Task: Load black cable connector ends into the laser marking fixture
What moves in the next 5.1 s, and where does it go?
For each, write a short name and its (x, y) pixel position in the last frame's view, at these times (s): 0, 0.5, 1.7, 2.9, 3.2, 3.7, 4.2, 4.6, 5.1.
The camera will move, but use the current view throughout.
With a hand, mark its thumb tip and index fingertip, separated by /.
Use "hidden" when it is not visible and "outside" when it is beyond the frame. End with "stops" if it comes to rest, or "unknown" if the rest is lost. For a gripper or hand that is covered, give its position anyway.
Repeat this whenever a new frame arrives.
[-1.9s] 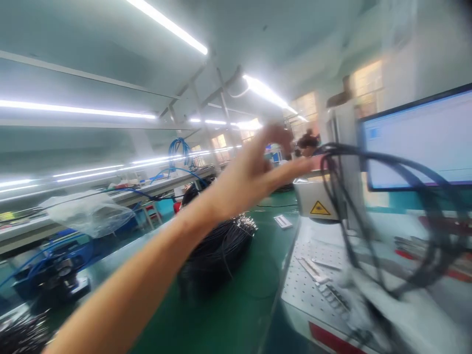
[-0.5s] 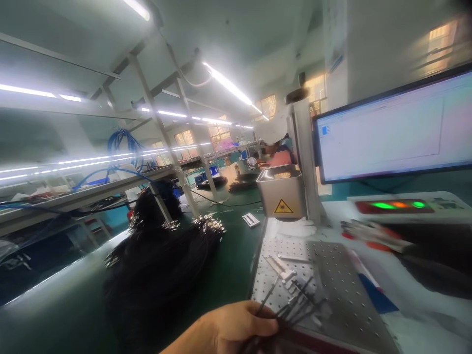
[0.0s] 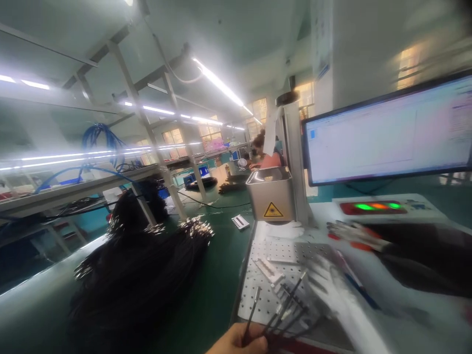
bundle of black cables with metal connectors: (271, 325) (275, 328) (255, 275) (288, 311) (288, 311) (288, 310) (291, 313) (292, 313) (282, 305)
left hand: (270, 336)/(269, 353) (287, 342)/(289, 353) (255, 281)/(251, 290) (288, 324)/(284, 325) (288, 325)/(284, 326) (292, 322)/(288, 323) (295, 326)/(296, 332) (294, 323)/(292, 328) (290, 316)/(283, 317)
right hand: (309, 262)/(306, 256) (290, 292)/(278, 294) (326, 287)/(315, 282) (309, 326)/(307, 312) (312, 319)/(306, 310) (311, 322)/(305, 314) (312, 327)/(306, 317) (311, 329)/(308, 318) (309, 323)/(304, 313)

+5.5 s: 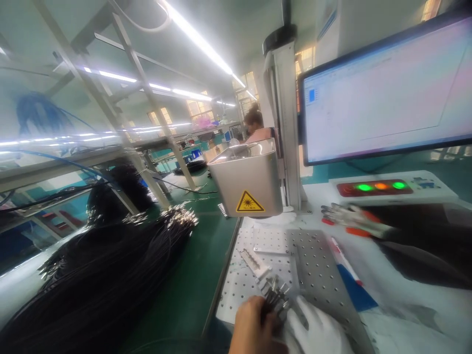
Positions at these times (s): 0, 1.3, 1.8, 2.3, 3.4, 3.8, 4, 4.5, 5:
bundle of black cables with metal connectors: (271, 304) (266, 300) (266, 302) (274, 307) (267, 310) (270, 309) (271, 310) (269, 311) (264, 314)
left hand: (269, 316)/(267, 323) (270, 312)/(265, 316) (261, 315)/(260, 318) (263, 326)/(269, 323) (261, 307)/(256, 311) (262, 303)/(259, 313) (263, 306)/(262, 315) (264, 308)/(258, 312) (256, 293)/(256, 295)

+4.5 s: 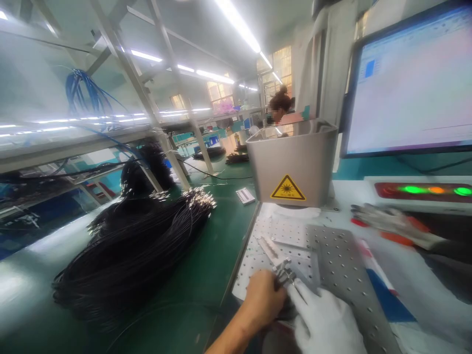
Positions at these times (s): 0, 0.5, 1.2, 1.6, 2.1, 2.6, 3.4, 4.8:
left hand: (280, 293)/(275, 296) (273, 278)/(274, 280) (275, 278)/(275, 286) (276, 281)/(274, 289) (276, 283)/(274, 292) (278, 287)/(280, 293) (278, 293)/(272, 292) unknown

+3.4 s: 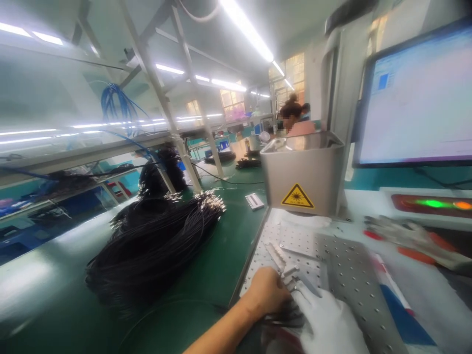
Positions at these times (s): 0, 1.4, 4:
bundle of black cables with metal connectors: (288, 311) (289, 305) (278, 302)
right hand: (314, 325)/(294, 291) (310, 316)/(293, 297) (324, 332)/(330, 310)

